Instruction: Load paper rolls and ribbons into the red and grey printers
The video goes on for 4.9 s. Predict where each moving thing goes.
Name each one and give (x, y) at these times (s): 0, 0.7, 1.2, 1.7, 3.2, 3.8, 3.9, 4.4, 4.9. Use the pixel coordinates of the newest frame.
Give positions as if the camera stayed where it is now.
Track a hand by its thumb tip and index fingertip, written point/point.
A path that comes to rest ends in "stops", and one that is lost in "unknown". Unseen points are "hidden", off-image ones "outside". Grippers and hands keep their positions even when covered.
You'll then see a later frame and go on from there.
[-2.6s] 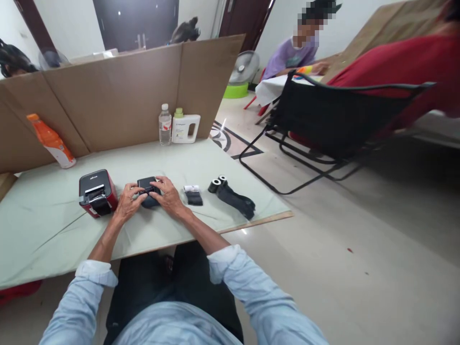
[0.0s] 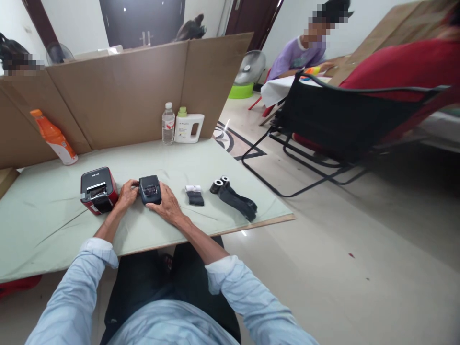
small dark printed paper roll: (151, 192) (151, 192) (151, 192) (151, 192) (147, 186) (149, 183) stops
right hand: (148, 204)/(156, 180) (148, 205)/(156, 180) (149, 206)/(159, 179) (148, 207)/(160, 179) (150, 192)/(148, 185) (156, 186)/(149, 179) (152, 183)/(148, 180) (147, 177)/(144, 180) (153, 180)/(144, 179)

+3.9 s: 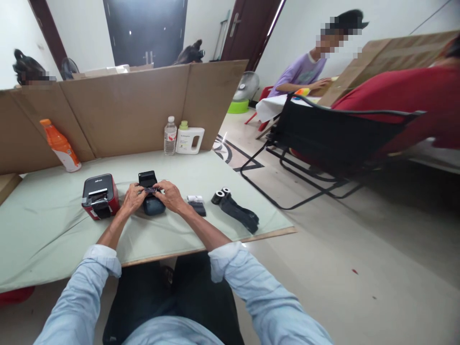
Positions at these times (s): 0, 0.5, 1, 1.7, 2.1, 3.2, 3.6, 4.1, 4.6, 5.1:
small dark printed paper roll: (150, 191) (149, 187) (151, 189) (159, 182) (181, 177) (200, 187) (202, 189) (198, 193) stops
left hand: (147, 191)/(148, 193) (144, 191)/(147, 188) (143, 193)/(150, 188) (157, 189)/(159, 186) (170, 186)/(175, 185) (187, 184)/(193, 184) (191, 192)/(195, 186) (187, 200)/(191, 198) (184, 203)/(184, 200) (178, 211)/(181, 202)
right hand: (155, 192)/(151, 189) (151, 186)/(147, 189) (156, 190)/(148, 188) (158, 180)/(159, 186) (184, 173)/(180, 176) (205, 192)/(197, 189) (206, 200)/(199, 197) (207, 199)/(200, 197) (196, 204)/(200, 188) (194, 203)/(188, 207)

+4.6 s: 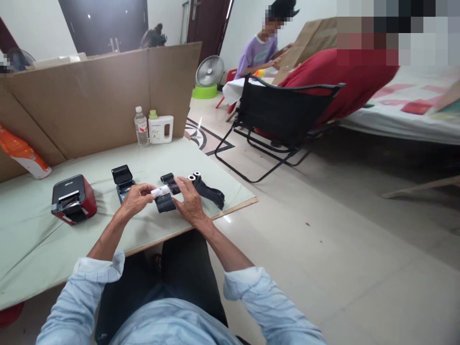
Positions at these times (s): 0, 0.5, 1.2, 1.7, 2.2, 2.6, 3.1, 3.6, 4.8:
small grey printer: (125, 184) (125, 184) (125, 184) (125, 184) (125, 184) (125, 184) (122, 196) (123, 197) (128, 196)
small white paper roll with dark end: (163, 196) (158, 195) (147, 210) (127, 189) (127, 188) (126, 189) (127, 194) hidden hidden
left hand: (157, 195)/(158, 192) (151, 204)/(154, 195) (141, 216)/(148, 215) (123, 191)/(127, 188) (123, 191)/(128, 188) (119, 192)/(123, 186) (117, 187)/(118, 175) (128, 207)/(124, 190) (132, 211)/(126, 192)
right hand: (169, 195)/(171, 178) (164, 195)/(160, 199) (150, 208)/(149, 213) (133, 189)/(129, 190) (134, 189)/(129, 190) (134, 192)/(130, 193) (136, 198)/(129, 198) (135, 199)/(130, 199) (135, 211)/(134, 190)

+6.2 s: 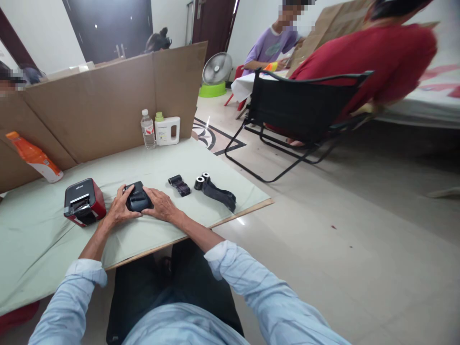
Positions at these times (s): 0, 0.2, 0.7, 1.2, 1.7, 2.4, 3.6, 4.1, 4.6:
small grey printer: (137, 197) (137, 196) (143, 176) (162, 169) (157, 172) stops
red and black printer: (84, 202) (84, 202) (84, 202) (84, 202) (84, 202) (84, 202) (82, 207) (108, 197) (125, 197)
small dark printed paper roll: (179, 185) (179, 185) (179, 185) (179, 185) (180, 183) (182, 193) (173, 197) stops
left hand: (140, 215)/(134, 186) (138, 212)/(133, 185) (146, 190)/(137, 167) (162, 183)/(157, 160) (177, 180)/(181, 177) (183, 183)/(189, 179) (81, 210)/(78, 206) (114, 206)/(103, 193) (123, 214)/(112, 196)
right hand: (142, 211)/(141, 188) (142, 210)/(142, 185) (148, 202)/(148, 198) (148, 201)/(149, 201) (175, 196)/(174, 186) (193, 205)/(187, 201) (96, 225)/(97, 199) (121, 213)/(120, 192) (136, 212)/(138, 191)

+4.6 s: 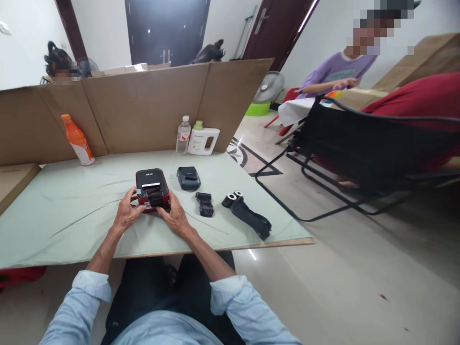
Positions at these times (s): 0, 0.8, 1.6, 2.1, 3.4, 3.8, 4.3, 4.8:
red and black printer: (152, 190) (151, 188) (151, 189) (151, 190) (155, 174) stops
black ribbon roll with long tail: (155, 198) (155, 198) (155, 198) (155, 198) (149, 172) (175, 173) (262, 190) (285, 196)
left hand: (145, 205)/(137, 187) (142, 203)/(141, 191) (141, 202)/(140, 191) (141, 202)/(141, 191) (146, 186)/(144, 175) (167, 187)/(168, 185) (215, 188)/(213, 191) (248, 174)/(256, 178)
right hand: (158, 207)/(164, 188) (155, 204)/(163, 183) (160, 202)/(163, 182) (161, 201)/(165, 182) (150, 161)/(149, 166) (180, 165)/(173, 170) (276, 193)/(269, 197) (296, 211)/(288, 212)

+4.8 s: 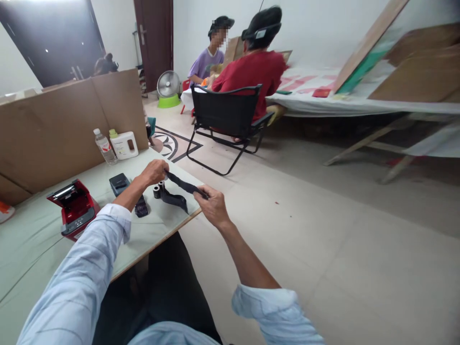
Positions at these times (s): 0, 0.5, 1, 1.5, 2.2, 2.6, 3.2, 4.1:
black ribbon roll with long tail: (183, 184) (177, 192) (176, 191) (168, 199) (176, 199) (176, 197) (169, 199) (173, 202)
black ribbon roll with white core: (157, 192) (157, 192) (158, 192) (159, 192) (159, 198) (152, 197) (133, 205) (91, 221)
left hand: (161, 174)/(169, 174) (166, 183)/(172, 176) (162, 195)/(173, 180) (154, 198)/(166, 189) (157, 207)/(158, 196) (153, 203)/(155, 193) (134, 210)/(140, 203) (85, 225)/(92, 219)
right hand: (194, 192)/(192, 194) (190, 203)/(188, 207) (178, 206)/(178, 195) (178, 206)/(174, 207) (182, 213)/(181, 206) (179, 212)/(182, 195) (163, 217)/(166, 193) (120, 231)/(117, 228)

